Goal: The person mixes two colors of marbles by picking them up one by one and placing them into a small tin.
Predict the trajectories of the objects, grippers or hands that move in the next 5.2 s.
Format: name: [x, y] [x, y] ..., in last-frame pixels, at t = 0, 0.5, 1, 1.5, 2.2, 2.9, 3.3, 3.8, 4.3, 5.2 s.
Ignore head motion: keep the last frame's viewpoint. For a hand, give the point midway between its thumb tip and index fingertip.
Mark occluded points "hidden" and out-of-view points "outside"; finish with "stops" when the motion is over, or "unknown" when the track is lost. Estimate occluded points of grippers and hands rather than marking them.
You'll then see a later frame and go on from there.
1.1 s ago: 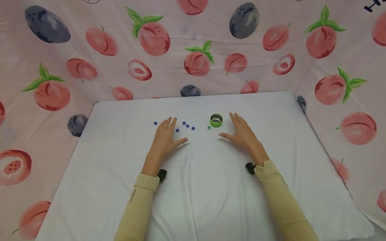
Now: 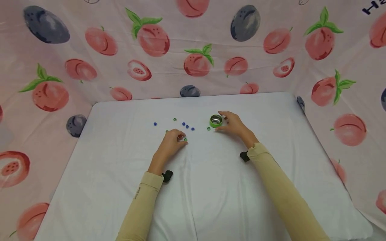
green glass marble: [185, 140] [186, 140] [193, 130] [204, 121] [213, 119] hidden hidden hidden hidden hidden
green glass marble: [209, 129] [209, 129] [209, 129] [209, 129] [209, 129] [209, 129] [208, 128] [208, 128] [208, 124] [214, 120]
left hand: [180, 140] [179, 140] [187, 131] [197, 121] [206, 119] [205, 120] [203, 124] [202, 129] [202, 124] [207, 120]

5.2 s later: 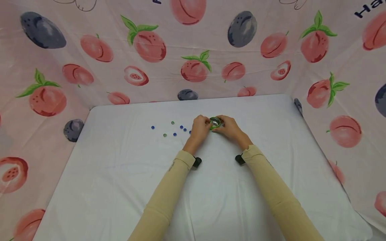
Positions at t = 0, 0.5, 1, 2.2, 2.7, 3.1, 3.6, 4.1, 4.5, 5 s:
blue glass marble: [153, 127] [153, 127] [153, 127] [153, 127] [153, 127] [159, 124] [172, 119] [187, 117] [196, 115] [204, 118]
left hand: [204, 123] [202, 121] [178, 114] [146, 126] [147, 127] [153, 124] [165, 119] [180, 117] [189, 116] [197, 118]

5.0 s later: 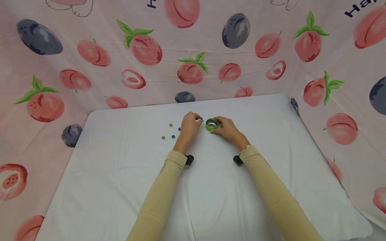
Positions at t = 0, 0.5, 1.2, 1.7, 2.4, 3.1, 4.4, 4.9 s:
green glass marble: [171, 125] [171, 125] [171, 125] [171, 125] [171, 125] [171, 126] [184, 121] [196, 121]
left hand: [195, 119] [200, 122] [200, 123] [185, 119] [165, 121] [165, 125] [177, 120] [190, 120]

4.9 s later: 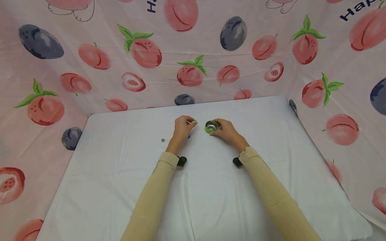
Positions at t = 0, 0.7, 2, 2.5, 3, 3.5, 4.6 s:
green glass marble: [196, 123] [207, 124] hidden hidden hidden hidden hidden
green glass marble: [163, 140] [163, 140] [163, 140] [163, 140] [163, 140] [163, 140] [188, 122]
left hand: [189, 122] [201, 123] [176, 121] [159, 126] [156, 136] [157, 138] [181, 122]

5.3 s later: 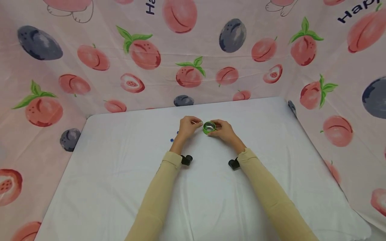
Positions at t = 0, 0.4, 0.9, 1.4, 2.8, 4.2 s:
blue glass marble: [172, 140] [172, 140] [172, 140] hidden [172, 139] [194, 123]
left hand: [195, 122] [197, 124] [198, 125] [186, 121] [166, 139] [187, 122]

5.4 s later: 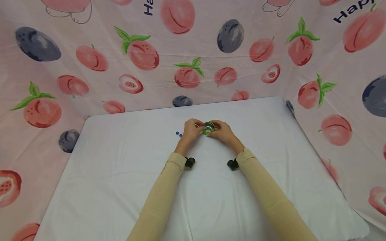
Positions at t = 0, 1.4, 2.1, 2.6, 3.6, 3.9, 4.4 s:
blue glass marble: [177, 133] [177, 132] [180, 128] [191, 123] [205, 126] hidden hidden
left hand: [198, 126] [171, 132] [173, 127] [185, 122] [198, 126] [194, 124] [178, 126]

